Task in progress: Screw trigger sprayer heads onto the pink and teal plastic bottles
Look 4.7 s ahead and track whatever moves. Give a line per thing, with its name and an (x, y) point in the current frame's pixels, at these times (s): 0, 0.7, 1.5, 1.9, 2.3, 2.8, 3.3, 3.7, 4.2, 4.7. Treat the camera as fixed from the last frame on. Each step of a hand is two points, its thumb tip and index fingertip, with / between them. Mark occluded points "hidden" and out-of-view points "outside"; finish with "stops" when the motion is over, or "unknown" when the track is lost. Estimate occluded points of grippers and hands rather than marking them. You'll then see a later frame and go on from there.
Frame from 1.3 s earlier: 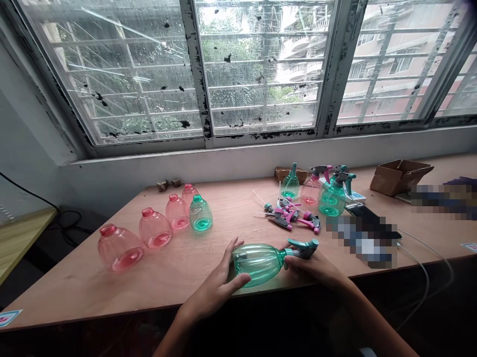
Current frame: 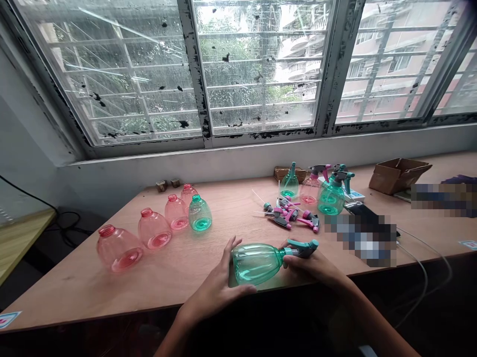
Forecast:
left hand: (253, 288)/(236, 236) (256, 296)/(236, 235) (243, 270)/(235, 235) (255, 296)/(236, 235) (251, 283)/(236, 236) (248, 276)/(236, 236) (252, 287)/(237, 237) (254, 292)/(237, 236) (251, 282)/(236, 236) (252, 288)/(236, 236)

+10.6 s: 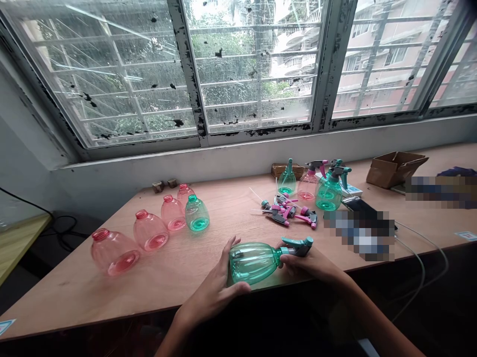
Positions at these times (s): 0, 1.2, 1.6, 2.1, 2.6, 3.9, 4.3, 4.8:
left hand: (250, 285)/(235, 237) (246, 272)/(235, 237) stops

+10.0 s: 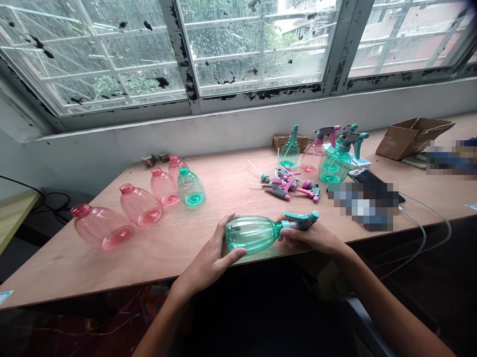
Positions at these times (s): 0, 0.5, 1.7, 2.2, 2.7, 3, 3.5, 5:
left hand: (245, 247)/(236, 214) (245, 247)/(236, 214) (247, 250)/(231, 208) (245, 248)/(231, 209) (249, 259)/(231, 210) (245, 250)/(231, 209) (248, 259)/(231, 210) (250, 257)/(236, 211)

